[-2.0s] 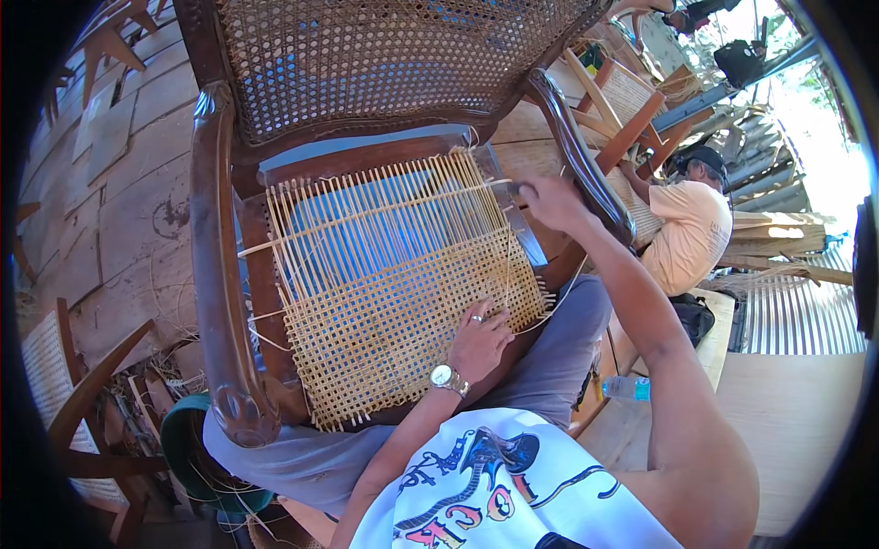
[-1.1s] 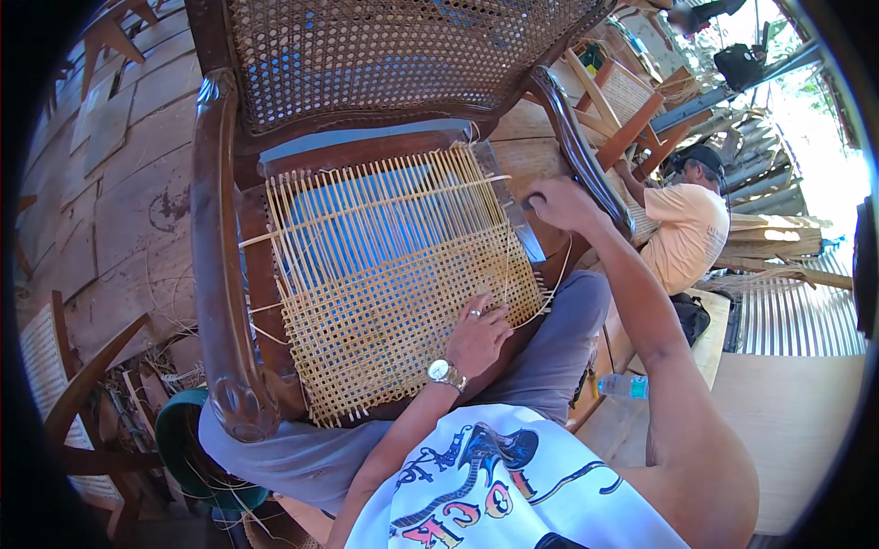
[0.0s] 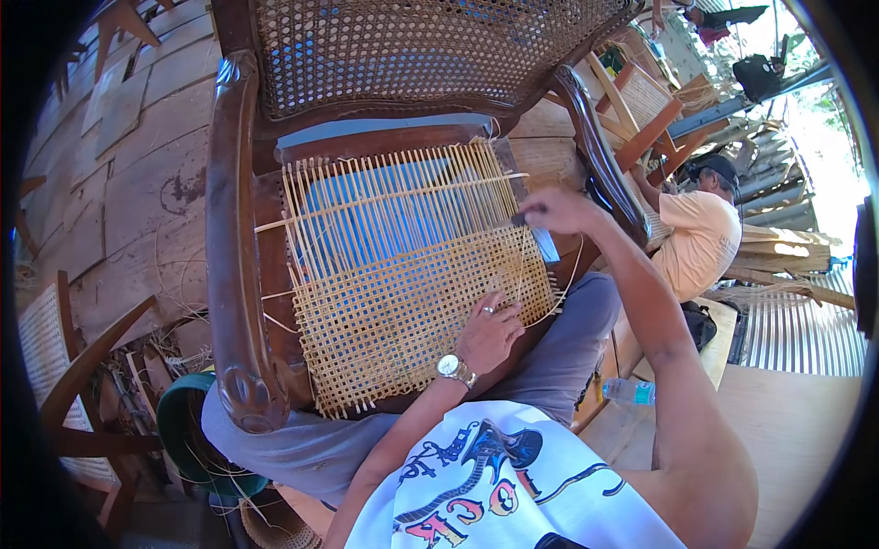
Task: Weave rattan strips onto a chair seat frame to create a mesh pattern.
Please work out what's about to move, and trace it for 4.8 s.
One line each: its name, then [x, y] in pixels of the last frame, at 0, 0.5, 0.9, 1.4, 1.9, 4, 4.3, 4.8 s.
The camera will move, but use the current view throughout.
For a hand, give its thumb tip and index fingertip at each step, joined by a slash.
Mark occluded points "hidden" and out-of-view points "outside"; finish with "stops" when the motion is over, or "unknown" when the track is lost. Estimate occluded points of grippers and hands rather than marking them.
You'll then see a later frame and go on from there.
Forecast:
black-handled metal weaving tool: [519, 218] [503, 224] [505, 192] [511, 176] [524, 201] [494, 221] [497, 218] [472, 219]
long thin rattan strip: [568, 288] [565, 290] [565, 291] [566, 285] [566, 287] [561, 294] [561, 297] [559, 305]
right hand: [529, 216]/[525, 212] [516, 221]/[512, 217] [515, 187]/[513, 178] [522, 188]/[516, 181] [529, 203]/[526, 197] [508, 194]/[506, 193] [506, 203]/[502, 197] [482, 218]/[480, 215]

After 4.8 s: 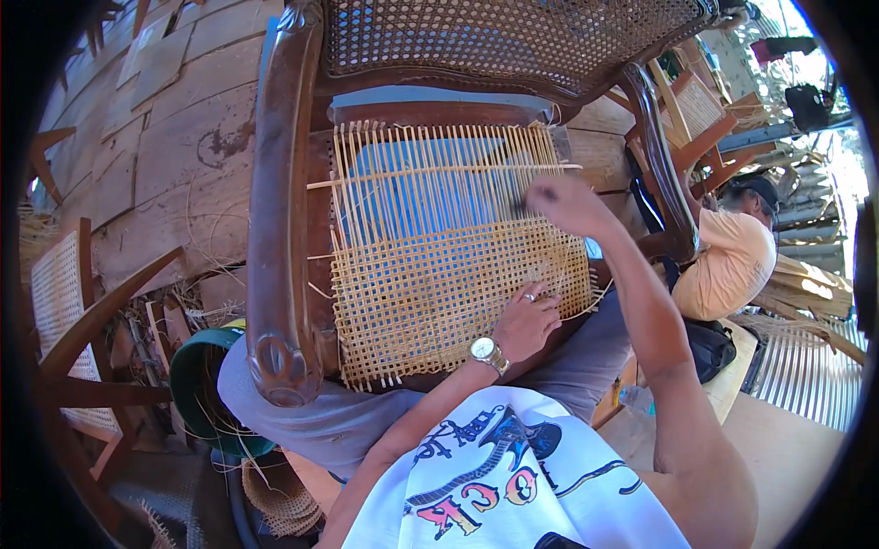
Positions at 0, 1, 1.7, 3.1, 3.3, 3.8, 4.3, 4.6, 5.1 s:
black-handled metal weaving tool: [522, 205] [471, 174] [396, 234] [521, 182] [533, 193] [572, 189] [576, 204] [598, 217] [516, 301]
long thin rattan strip: [595, 303] [536, 358] [541, 368] [540, 369] [537, 371] [534, 374] [536, 374] [529, 372] [487, 217]
left hand: [555, 323]/[551, 319] [483, 351]/[486, 348] [487, 348]/[487, 344] [474, 339]/[475, 335] [474, 340]/[474, 336] [475, 341]/[471, 336] [477, 342]/[472, 337] [466, 337]/[465, 330] [397, 224]/[409, 221]
right hand: [532, 204]/[530, 202] [486, 180]/[483, 178] [422, 206]/[419, 205] [531, 178]/[529, 174] [542, 185]/[540, 178] [571, 187]/[569, 184] [581, 184]/[578, 181] [612, 221]/[612, 219] [529, 297]/[524, 278]

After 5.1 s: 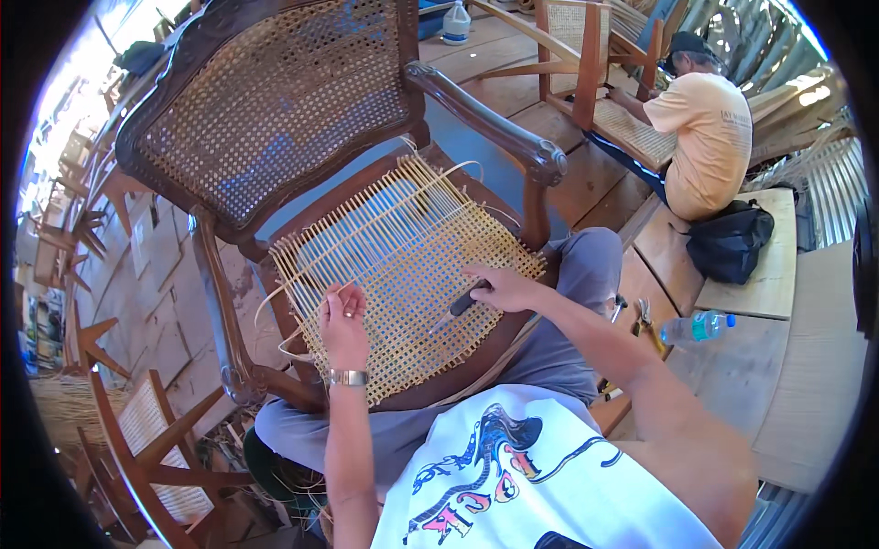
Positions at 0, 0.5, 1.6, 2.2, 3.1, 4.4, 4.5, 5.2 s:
long thin rattan strip: [398, 253] [389, 240] [586, 160] [597, 189] [468, 193] [470, 202] [472, 209] [476, 210]
left hand: [331, 293]/[341, 286] [312, 270]/[327, 265] [374, 276]/[381, 277] [515, 220]/[506, 202] [458, 188]/[449, 197] [451, 188]/[452, 185] [453, 188]/[455, 183] [424, 339]/[416, 328]
right hand: [475, 296]/[469, 281] [566, 175]/[561, 174] [666, 119]/[663, 122] [610, 112]/[614, 110] [473, 183]/[472, 181] [464, 187]/[462, 183] [467, 183]/[463, 180] [478, 197]/[476, 197]

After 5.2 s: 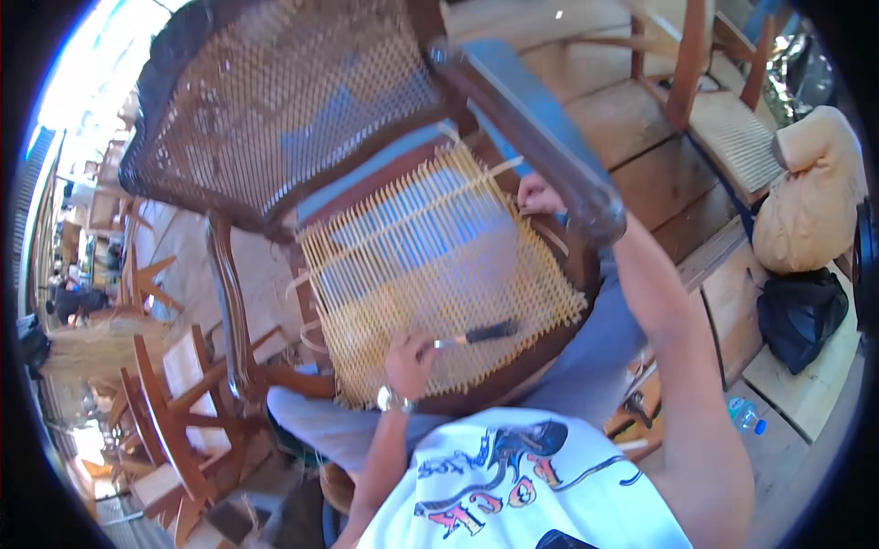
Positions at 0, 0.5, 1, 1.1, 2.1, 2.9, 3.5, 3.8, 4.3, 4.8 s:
black-handled metal weaving tool: [479, 335] [480, 333] [475, 283] [487, 258] [465, 317] [457, 237] hidden hidden hidden [485, 225]
long thin rattan strip: [527, 215] [523, 206] [523, 207] [520, 208] [521, 213] [509, 213] [518, 211] stops
left hand: [441, 349]/[436, 336] [446, 344]/[438, 336] [469, 218]/[477, 231] [490, 205]/[493, 219] [475, 276]/[481, 289] [464, 235]/[460, 238] [475, 223]/[470, 227] [472, 224]/[467, 227] [473, 220]/[469, 223] [483, 228]/[477, 229]
right hand: [531, 201]/[531, 199] [529, 202]/[524, 199] [528, 198]/[526, 196] [524, 206]/[520, 193] [519, 208]/[524, 206] [514, 207]/[519, 206] [519, 196]/[522, 197] stops

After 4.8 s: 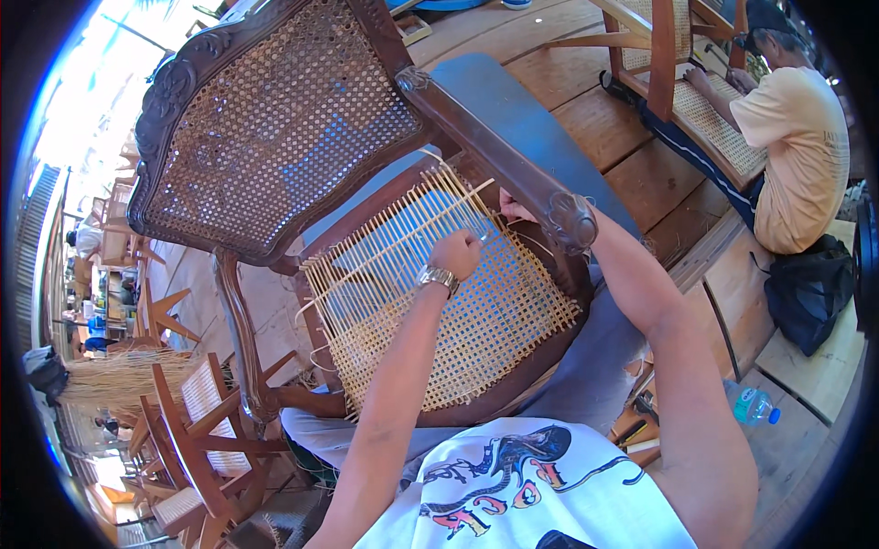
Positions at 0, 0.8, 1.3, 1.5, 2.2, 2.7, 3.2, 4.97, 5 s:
black-handled metal weaving tool: [477, 240] [466, 250] [467, 246] [467, 245] [467, 242] [475, 223] [479, 220] [479, 227] [479, 227]
right hand: [508, 204]/[512, 206] [505, 205]/[498, 199] [505, 197]/[496, 196] [513, 192]/[500, 194] [505, 206]/[508, 205] [511, 202]/[509, 204] [505, 210]/[508, 206] [506, 221]/[513, 213] [506, 221]/[514, 213]

